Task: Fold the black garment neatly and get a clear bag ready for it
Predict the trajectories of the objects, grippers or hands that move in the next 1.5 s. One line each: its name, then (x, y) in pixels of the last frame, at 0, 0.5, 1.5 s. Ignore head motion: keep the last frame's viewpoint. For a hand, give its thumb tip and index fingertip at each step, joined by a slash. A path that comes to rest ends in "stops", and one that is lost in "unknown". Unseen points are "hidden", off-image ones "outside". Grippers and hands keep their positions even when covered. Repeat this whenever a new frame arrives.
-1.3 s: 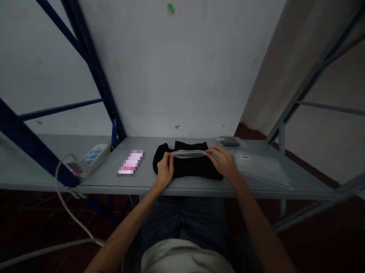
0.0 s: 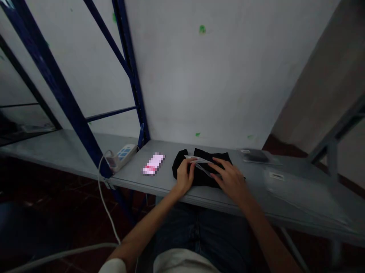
clear plastic bag: (200, 164) (206, 163) (183, 147)
left hand: (193, 164)/(196, 160) (203, 172)/(203, 161) (176, 155)/(171, 156)
right hand: (214, 172)/(208, 164) (216, 173)/(209, 165) (239, 166)/(232, 155)

